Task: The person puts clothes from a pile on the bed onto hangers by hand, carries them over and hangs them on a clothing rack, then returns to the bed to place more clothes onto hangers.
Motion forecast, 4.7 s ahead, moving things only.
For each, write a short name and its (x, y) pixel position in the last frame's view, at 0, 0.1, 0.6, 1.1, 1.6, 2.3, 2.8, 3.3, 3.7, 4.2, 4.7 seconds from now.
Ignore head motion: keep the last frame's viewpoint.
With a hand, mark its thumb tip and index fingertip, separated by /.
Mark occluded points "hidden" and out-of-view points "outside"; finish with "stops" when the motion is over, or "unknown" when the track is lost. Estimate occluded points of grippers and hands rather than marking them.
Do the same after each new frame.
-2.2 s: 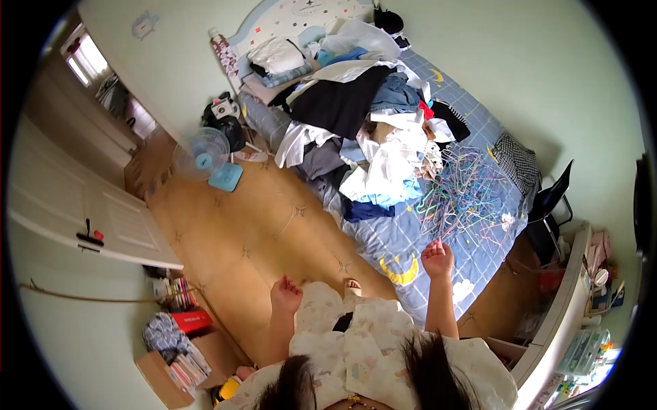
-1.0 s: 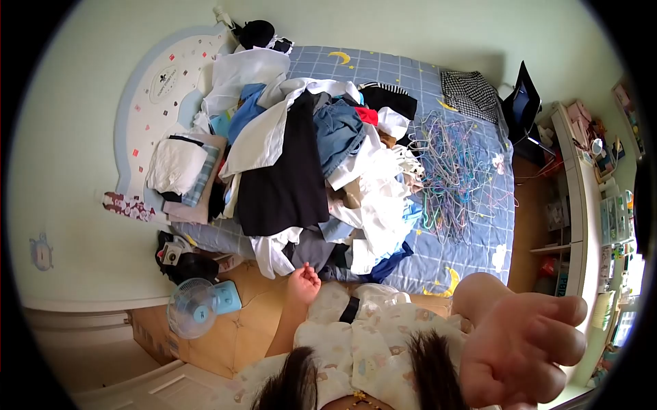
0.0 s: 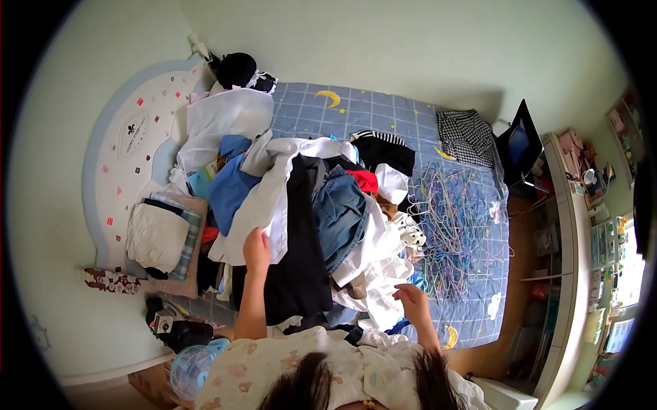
white shirt with black V-neck: (261, 208) (261, 216) (299, 262) (327, 289) (336, 269) (336, 263) (330, 316) (346, 375) outside outside outside
left hand: (264, 233)/(262, 230) (279, 237)/(279, 235) (392, 364)/(397, 359) (340, 308)/(340, 301) (331, 238)/(334, 220) (338, 213)/(340, 205) (283, 290)/(287, 285) (300, 378)/(304, 376) outside outside outside
right hand: (400, 293)/(396, 288) (391, 289)/(386, 285) (348, 256)/(342, 257) (371, 340)/(371, 335) (393, 319)/(399, 315) (390, 277)/(391, 270) (387, 324)/(385, 310) (410, 370)/(412, 367) (441, 402)/(446, 399) outside outside

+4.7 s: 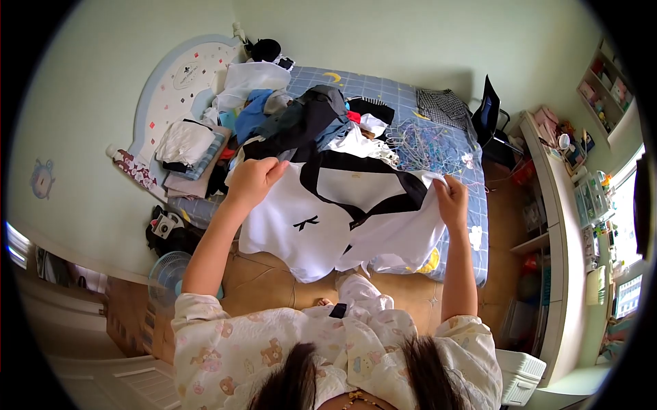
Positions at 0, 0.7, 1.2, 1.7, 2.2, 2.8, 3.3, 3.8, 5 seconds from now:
white shirt with black V-neck: (334, 225) (356, 143) (356, 145) (353, 158) (353, 158) (359, 154) (368, 140) (358, 143) (348, 207)
pale green hanger: hidden hidden hidden (411, 134) (418, 133) (422, 139) (381, 135) (360, 127) (339, 167)
left hand: (286, 164)/(270, 176) (329, 98)/(316, 103) (348, 128)/(346, 113) (336, 146)/(331, 133) (343, 140)/(335, 127) (341, 129)/(339, 129) (367, 128)/(366, 126) (330, 120)/(328, 119) (288, 179)/(287, 173)
right hand: (434, 181)/(442, 191) (406, 126)/(414, 134) (414, 152)/(418, 149) (406, 150)/(413, 146) (420, 148)/(422, 151) (442, 151)/(438, 161) (410, 143)/(418, 155) (405, 126)/(392, 138) (411, 182)/(411, 171)

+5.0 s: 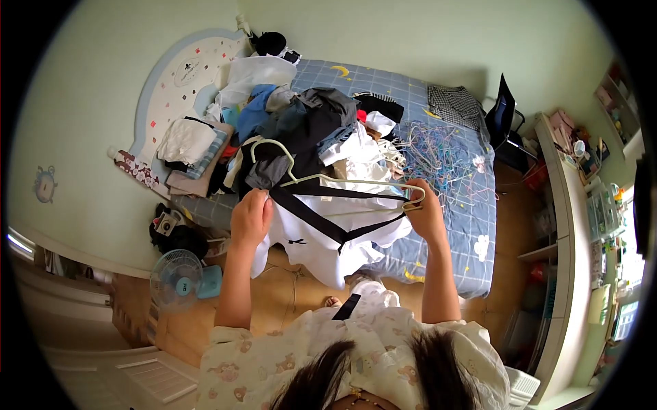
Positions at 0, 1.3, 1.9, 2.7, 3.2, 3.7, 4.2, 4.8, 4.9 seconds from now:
white shirt with black V-neck: (331, 234) (344, 260) (362, 253) (374, 257) (377, 257) (370, 242) (406, 276) (459, 254) (461, 238)
pale green hanger: (326, 184) (350, 176) (396, 171) (405, 185) (410, 174) (409, 157) (461, 271) (510, 205) (510, 185)
left hand: (268, 200)/(267, 194) (280, 208)/(279, 195) (291, 189)/(301, 174) (340, 212)/(339, 196) (344, 196)/(341, 184) (311, 177)/(296, 173) (357, 253)/(354, 250) (443, 203)/(450, 203) (453, 182)/(458, 181)
right hand: (407, 204)/(407, 190) (447, 227)/(459, 198) (457, 214)/(460, 205) (462, 226)/(469, 217) (459, 220)/(466, 211) (469, 216)/(474, 211) (507, 295)/(512, 292) (536, 237)/(539, 231) (528, 213)/(531, 209)

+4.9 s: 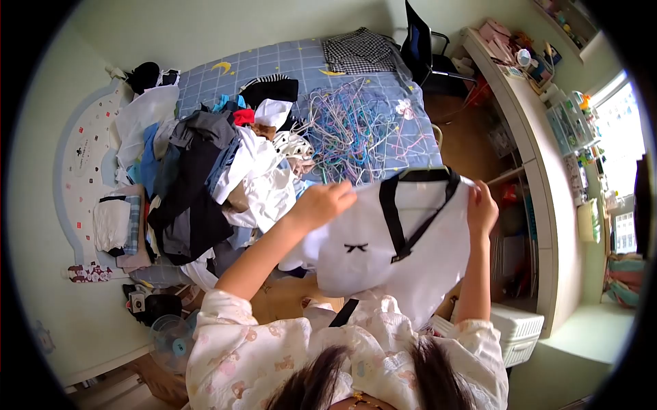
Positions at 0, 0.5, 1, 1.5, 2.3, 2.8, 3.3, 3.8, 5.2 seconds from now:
white shirt with black V-neck: (388, 241) (368, 191) stops
black dress with checked collar and sleeves: (193, 190) (193, 190) (193, 190) (202, 191) (227, 210) (208, 204) (204, 232) (252, 284) (261, 322)
left hand: (343, 201)/(350, 197) (304, 212)/(310, 193) (229, 237)/(213, 222) (201, 187)/(201, 187) (170, 181)/(156, 157) (164, 155)/(171, 143) (172, 186)/(179, 179) (244, 223)/(268, 209) (168, 329)/(146, 328)
right hand: (472, 190)/(476, 182) (387, 173)/(388, 160) (321, 205)/(316, 206) (259, 201)/(258, 202) (228, 171)/(221, 166) (232, 141)/(244, 125) (202, 201)/(193, 187) (280, 280)/(268, 273) (338, 321)/(364, 323)

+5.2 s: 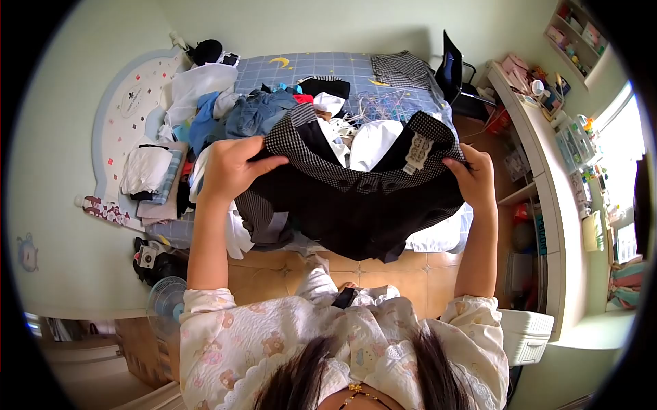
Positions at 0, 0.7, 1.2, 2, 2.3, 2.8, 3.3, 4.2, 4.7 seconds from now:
black dress with checked collar and sleeves: (351, 203) (276, 139) (279, 144) (290, 152) (290, 152) (289, 150) (283, 138) (279, 168) (293, 168)
white hanger: hidden hidden hidden (362, 103) (338, 81) (313, 78) (295, 74) (261, 83) (276, 88)
left hand: (283, 159)/(251, 157) (224, 94)/(214, 94) (247, 91)/(243, 90) (272, 108)/(263, 99) (273, 97)/(264, 89) (271, 89)/(269, 88) (284, 67)/(278, 67) (243, 86)/(242, 89) (251, 94)/(250, 93)
right hand: (440, 158)/(456, 164) (319, 84)/(333, 86) (319, 99)/(320, 98) (367, 115)/(368, 115) (356, 84)/(356, 83) (335, 77)/(331, 71) (306, 79)/(304, 74) (300, 127)/(299, 123) (334, 128)/(338, 120)

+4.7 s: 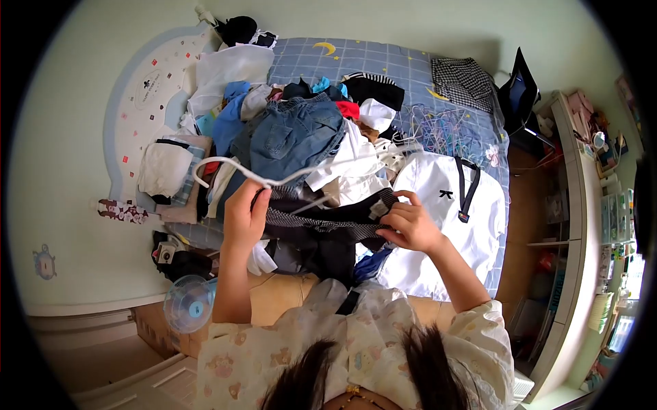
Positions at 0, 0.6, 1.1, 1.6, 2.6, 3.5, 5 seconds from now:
black dress with checked collar and sleeves: (323, 238) (332, 263) (305, 323) (319, 392) outside outside (498, 218)
white hanger: (306, 177) (302, 236) (273, 318) (295, 400) (322, 379) (354, 375) (513, 162)
left hand: (267, 188)/(267, 183) (256, 243)/(246, 248) (254, 317)/(239, 308) (284, 391)/(275, 377) (216, 368)/(212, 357) (275, 370)/(271, 368) (441, 195)/(441, 169)
right hand: (380, 232)/(387, 224) (413, 250)/(423, 249) (347, 342)/(377, 351) outside (421, 398)/(431, 393) (425, 401)/(431, 398) (540, 191)/(525, 175)

